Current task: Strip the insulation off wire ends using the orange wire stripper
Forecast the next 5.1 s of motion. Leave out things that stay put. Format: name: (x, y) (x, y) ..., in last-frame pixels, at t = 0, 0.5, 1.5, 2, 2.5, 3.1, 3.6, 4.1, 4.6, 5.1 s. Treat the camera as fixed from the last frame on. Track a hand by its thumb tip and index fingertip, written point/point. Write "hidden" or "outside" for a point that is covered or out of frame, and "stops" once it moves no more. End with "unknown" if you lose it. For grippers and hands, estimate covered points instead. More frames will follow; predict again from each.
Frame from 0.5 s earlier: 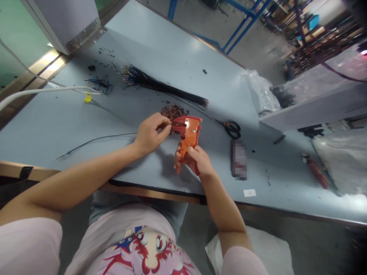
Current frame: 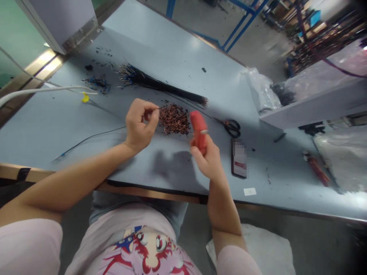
orange wire stripper: (200, 136) (166, 156) (166, 156) (166, 156) (166, 156) (163, 155) (196, 132) (193, 137) (192, 139) (193, 140)
thin black wire with blue tip: (108, 131) (120, 129) (121, 125) (125, 129) (116, 127) (113, 140) (111, 139) (122, 142) (123, 143) (125, 144)
left hand: (157, 110)/(158, 112) (173, 137)/(175, 136) (174, 139)/(173, 140) (178, 148)/(177, 146) (169, 129)/(170, 132) (159, 111)/(160, 112) (159, 112)/(160, 112) (172, 132)/(173, 134) (176, 138)/(179, 140) (177, 141)/(182, 142)
right hand: (189, 147)/(189, 138) (178, 150)/(181, 139) (195, 144)/(193, 126) (183, 148)/(177, 145) (197, 143)/(192, 141) (173, 161)/(171, 147) (196, 145)/(185, 137) (194, 144)/(177, 150) (194, 145)/(177, 152) (195, 147)/(180, 156)

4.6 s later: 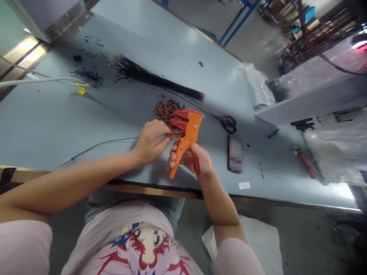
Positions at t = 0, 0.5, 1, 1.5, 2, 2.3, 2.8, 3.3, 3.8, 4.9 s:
orange wire stripper: (190, 135) (190, 137) (189, 137) (190, 134) (198, 129) (201, 126) (192, 137) (197, 126) (190, 130) (190, 134)
thin black wire with blue tip: (118, 140) (120, 141) (119, 142) (117, 142) (105, 131) (110, 132) (102, 134) (108, 134) (105, 133) (112, 134)
left hand: (173, 135)/(176, 136) (174, 138)/(178, 139) (174, 138)/(178, 140) (174, 137)/(178, 136) (157, 117)/(160, 115) (163, 127)/(165, 126) (158, 125)/(159, 125) (164, 130)/(166, 130) (163, 128)/(164, 129) (161, 131)/(161, 134)
right hand: (191, 141)/(174, 149) (193, 143)/(177, 152) (192, 142)/(179, 154) (192, 133)/(184, 150) (208, 125)/(186, 135) (207, 123)/(187, 131) (194, 143)/(184, 149) (194, 128)/(185, 133) (185, 130)/(178, 135) (183, 130)/(180, 133)

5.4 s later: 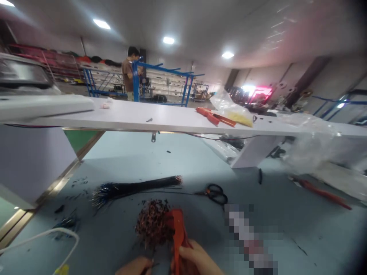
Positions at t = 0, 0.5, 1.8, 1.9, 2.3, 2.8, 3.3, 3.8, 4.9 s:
orange wire stripper: (179, 235) (182, 231) (183, 229) (183, 231) (186, 229) (192, 234) (191, 229) (190, 228) (193, 236)
right hand: (180, 245)/(174, 247) (182, 238)/(178, 244) (184, 232)/(179, 235) (185, 231)/(179, 236) (189, 236)/(183, 237) (189, 234)/(184, 235) (189, 229)/(188, 231) (182, 236)/(184, 234) (185, 250)/(181, 242)

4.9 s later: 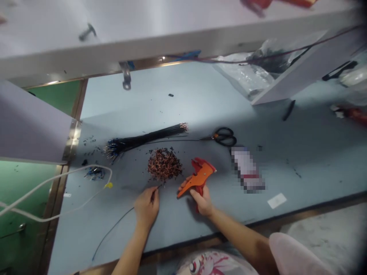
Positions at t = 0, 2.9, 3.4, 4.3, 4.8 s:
orange wire stripper: (199, 178) (170, 247) outside hidden hidden
thin black wire with blue tip: (122, 218) hidden outside hidden hidden
left hand: (156, 190)/(158, 188) outside/(144, 262) outside/(111, 258) unknown
right hand: (191, 188)/(188, 181) outside/(160, 258) unknown

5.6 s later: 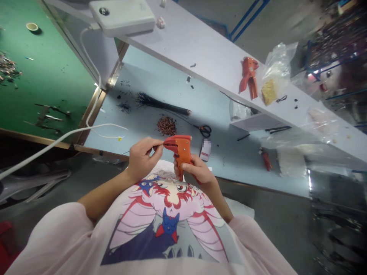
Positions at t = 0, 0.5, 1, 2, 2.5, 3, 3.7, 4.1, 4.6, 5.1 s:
orange wire stripper: (183, 153) (183, 155) (182, 153) (181, 155) (181, 154) (182, 152) (175, 144) (173, 141) (184, 143) (185, 149)
thin black wire with blue tip: (126, 152) (125, 153) (122, 153) (128, 154) (126, 156) (146, 147) (146, 151) (145, 143) stops
left hand: (161, 146)/(164, 146) (160, 148)/(164, 148) (159, 148)/(162, 148) (160, 148)/(162, 150) (160, 149)/(162, 150) (154, 147)/(156, 147) (152, 148)/(153, 149) (154, 141)/(156, 141) (153, 140)/(155, 140) (155, 142)/(158, 141)
right hand: (181, 165)/(175, 165) (181, 167)/(176, 167) (179, 166)/(176, 167) (175, 168)/(180, 173) (177, 168)/(181, 170) (178, 168)/(173, 158) unknown

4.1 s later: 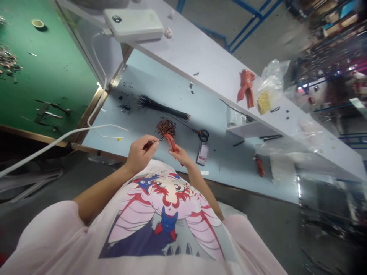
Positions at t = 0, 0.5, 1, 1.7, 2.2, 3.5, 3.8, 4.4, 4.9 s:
orange wire stripper: (173, 144) (184, 147) (185, 152) (181, 154) (180, 153) (175, 156) (180, 155) stops
thin black wire with blue tip: (147, 145) (146, 145) (147, 147) (127, 149) (127, 147) (124, 150) (122, 151) (126, 149) (127, 150)
right hand: (169, 152)/(169, 148) (178, 156)/(175, 150) (179, 164)/(175, 160) (176, 165)/(171, 163) (171, 164)/(170, 165) (165, 166)/(170, 171) (173, 168)/(171, 166) (171, 170)/(170, 167) (171, 170)/(170, 167)

